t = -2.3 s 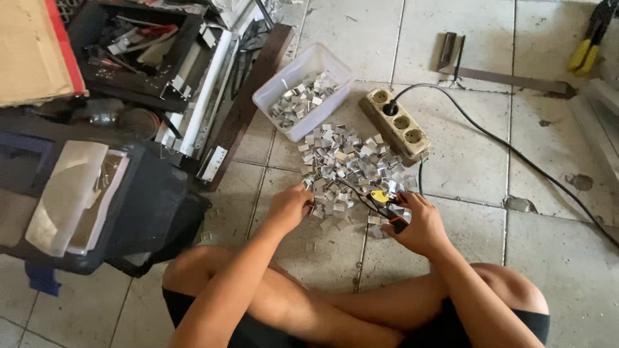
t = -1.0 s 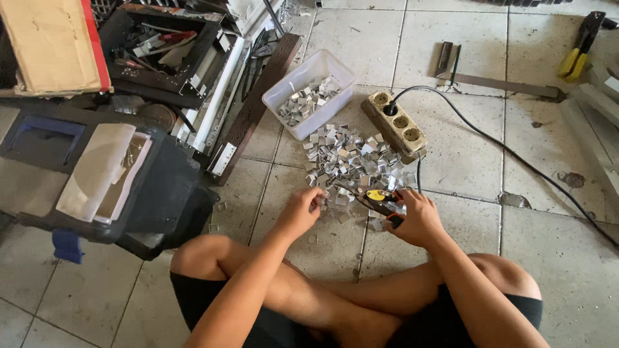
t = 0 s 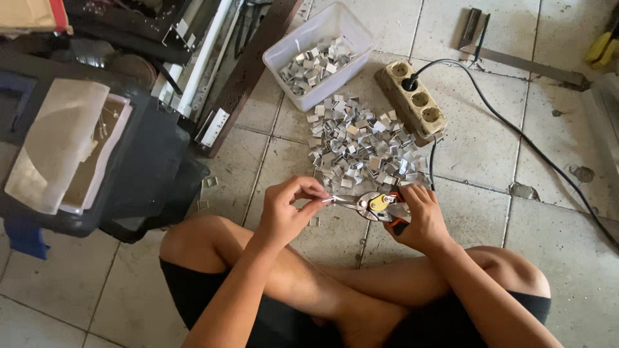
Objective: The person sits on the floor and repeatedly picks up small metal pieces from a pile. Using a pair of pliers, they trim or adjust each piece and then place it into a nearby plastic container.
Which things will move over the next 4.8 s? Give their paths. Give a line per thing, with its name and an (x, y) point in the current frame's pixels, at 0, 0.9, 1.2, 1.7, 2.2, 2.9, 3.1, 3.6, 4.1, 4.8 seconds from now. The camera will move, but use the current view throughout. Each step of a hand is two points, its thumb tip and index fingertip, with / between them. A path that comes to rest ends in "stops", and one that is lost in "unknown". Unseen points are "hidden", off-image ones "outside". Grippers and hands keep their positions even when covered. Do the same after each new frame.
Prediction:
yellow and orange metal snips: (378, 205) (376, 208) (377, 208) (383, 194) (381, 198) (383, 200) (383, 201) (384, 200) (386, 197) (393, 176)
small aluminium angle piece: (328, 199) (326, 204) (328, 204) (325, 184) (330, 184) (332, 189) (335, 191) (337, 196) (337, 199) (311, 55)
left hand: (327, 199)/(324, 190) (325, 207)/(323, 202) (328, 209)/(324, 202) (323, 188)/(319, 177) (329, 190)/(328, 181) (332, 191)/(328, 187) (335, 193)/(330, 189) (339, 196)/(333, 192) (338, 197)/(332, 194) (313, 57)/(313, 50)
right hand: (383, 221)/(398, 200) (389, 215)/(399, 202) (393, 206)/(404, 207) (390, 213)/(408, 191) (390, 219)/(402, 192) (379, 222)/(405, 187) (382, 228)/(403, 190) (398, 215)/(410, 195) (408, 200)/(417, 202) (399, 206)/(417, 179)

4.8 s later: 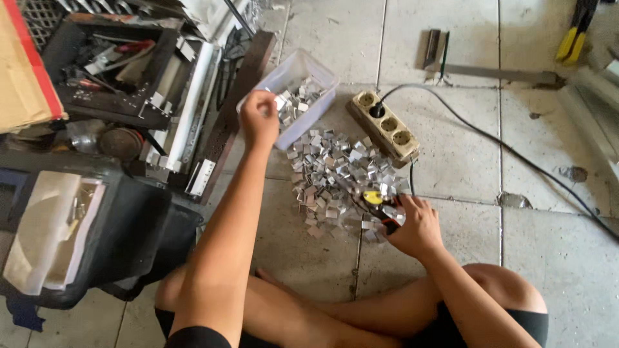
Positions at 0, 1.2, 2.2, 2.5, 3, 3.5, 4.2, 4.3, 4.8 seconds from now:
yellow and orange metal snips: (372, 201) (363, 216) (361, 229) (358, 222) (356, 226) (359, 228) (357, 224) (358, 225) (370, 207)
small aluminium angle piece: hidden (295, 216) (304, 234) (305, 228) (305, 232) (305, 235) (305, 226) (307, 228) (304, 216)
left hand: (276, 104)/(274, 98) (290, 215)/(290, 209) (306, 230)/(306, 229) (305, 224)/(307, 223) (304, 227)/(306, 226) (304, 231)/(307, 229) (303, 223)/(304, 220) (305, 225)/(305, 223) (303, 224)/(299, 211)
right hand: (382, 231)/(396, 201) (366, 236)/(378, 217) (383, 218)/(391, 221) (374, 230)/(382, 201) (370, 224)/(379, 210) (385, 224)/(388, 218) (377, 229)/(383, 212) (378, 229)/(383, 216) (389, 233)/(397, 210)

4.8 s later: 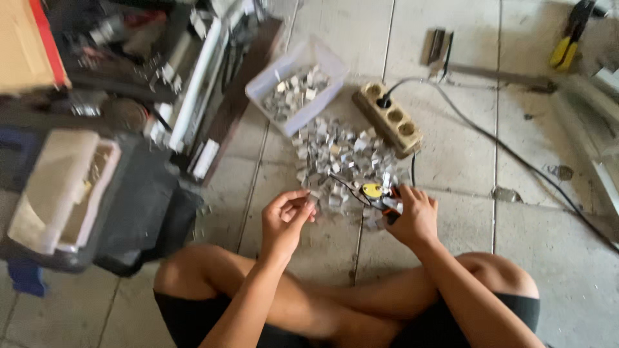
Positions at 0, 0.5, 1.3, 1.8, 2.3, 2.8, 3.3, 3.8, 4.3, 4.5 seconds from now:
yellow and orange metal snips: (371, 195) (373, 189) (372, 190) (362, 200) (361, 211) (367, 213) (367, 214) (362, 216) (366, 216) (371, 197)
small aluminium angle piece: (312, 197) (281, 105) hidden hidden hidden hidden hidden hidden hidden hidden
small aluminium angle piece: hidden hidden (297, 193) (312, 203) (311, 206) (314, 215) (315, 218) (315, 220) (320, 220) (310, 191)
left hand: (312, 204)/(308, 192) (288, 106)/(286, 97) (298, 195)/(296, 193) (306, 206)/(310, 202) (309, 210)/(311, 208) (311, 218)/(314, 214) (309, 222)/(313, 219) (307, 221)/(311, 221) (314, 222)/(319, 222) (306, 193)/(307, 192)
right hand: (389, 221)/(398, 199) (386, 213)/(397, 196) (384, 217)/(397, 196) (372, 227)/(383, 192) (370, 235)/(380, 201) (380, 230)/(382, 199) (390, 224)/(389, 207) (377, 231)/(381, 198) (386, 222)/(391, 211) (384, 221)/(391, 197)

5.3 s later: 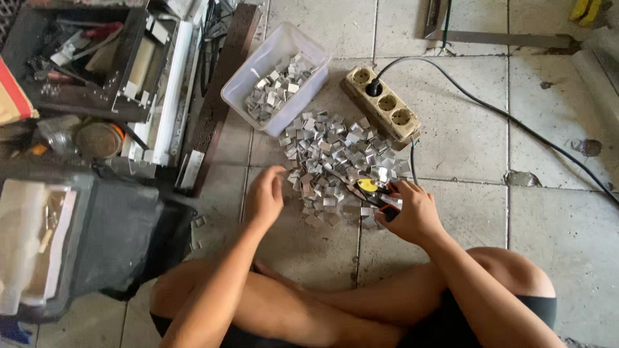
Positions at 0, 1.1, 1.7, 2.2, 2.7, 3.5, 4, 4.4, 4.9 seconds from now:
yellow and orange metal snips: (368, 189) (368, 194) (367, 202) (365, 204) (358, 211) (354, 215) (354, 221) (358, 224) (360, 223)
small aluminium angle piece: hidden (295, 215) (295, 210) (291, 203) (288, 229) (300, 219) (301, 222) (303, 228) (300, 227)
left hand: (276, 182)/(283, 173) (302, 216)/(296, 211) (294, 217)/(295, 208) (292, 209)/(286, 200) (286, 233)/(287, 225) (297, 221)/(299, 221) (302, 227)/(304, 227) (303, 233)/(301, 237) (299, 233)/(298, 237)
right hand: (379, 217)/(390, 191) (384, 223)/(393, 191) (384, 228)/(391, 193) (383, 232)/(389, 193) (373, 235)/(377, 198) (364, 240)/(376, 201) (358, 248)/(374, 206) (374, 244)/(381, 212) (381, 222)/(390, 222)

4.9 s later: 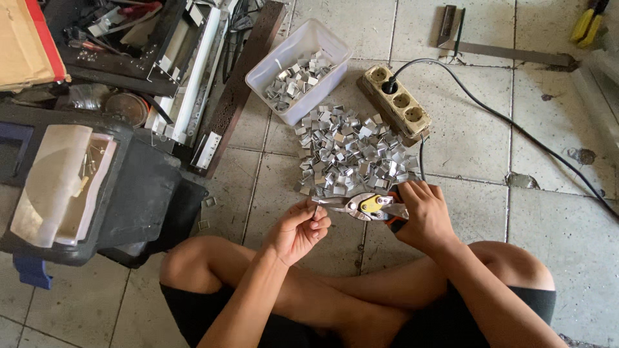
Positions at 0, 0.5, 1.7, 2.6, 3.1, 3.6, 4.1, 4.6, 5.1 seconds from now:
yellow and orange metal snips: (370, 206) (373, 200) (369, 206) (368, 204) (365, 210) (365, 214) (382, 195) (368, 217) (364, 220)
small aluminium angle piece: (315, 203) (314, 203) (311, 203) (312, 201) (305, 198) (308, 204) (305, 206) (308, 217) (311, 221)
right hand: (391, 206)/(400, 205) (386, 218)/(394, 193) (392, 216)/(394, 197) (391, 217)/(400, 209) (389, 215)/(396, 210) (386, 232)/(393, 219) (385, 221)/(396, 199) (378, 240)/(384, 203) (383, 238)/(389, 208)

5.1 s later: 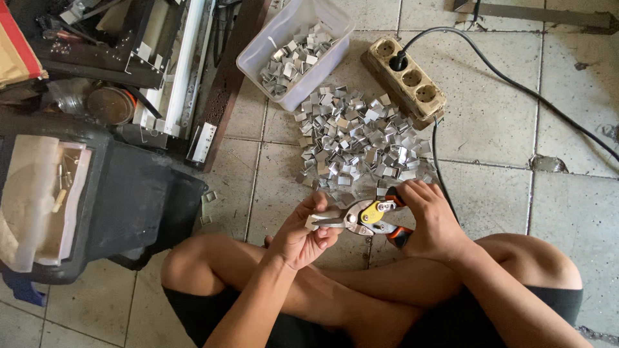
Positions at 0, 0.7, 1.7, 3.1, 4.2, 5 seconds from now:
yellow and orange metal snips: (371, 217) (375, 214) (378, 196) (392, 164) (376, 196) (373, 193)
small aluminium angle piece: (312, 222) (314, 221) (304, 192) hidden hidden hidden
left hand: (314, 216)/(319, 210) (317, 212)/(319, 207) (298, 194)/(301, 189) (286, 114)/(287, 107) (317, 201)/(319, 190) (311, 197)/(316, 192)
right hand: (392, 235)/(399, 203) (387, 236)/(397, 204) (396, 218)/(401, 192) (395, 200)/(411, 178) (396, 217)/(403, 188) (394, 211)/(399, 192)

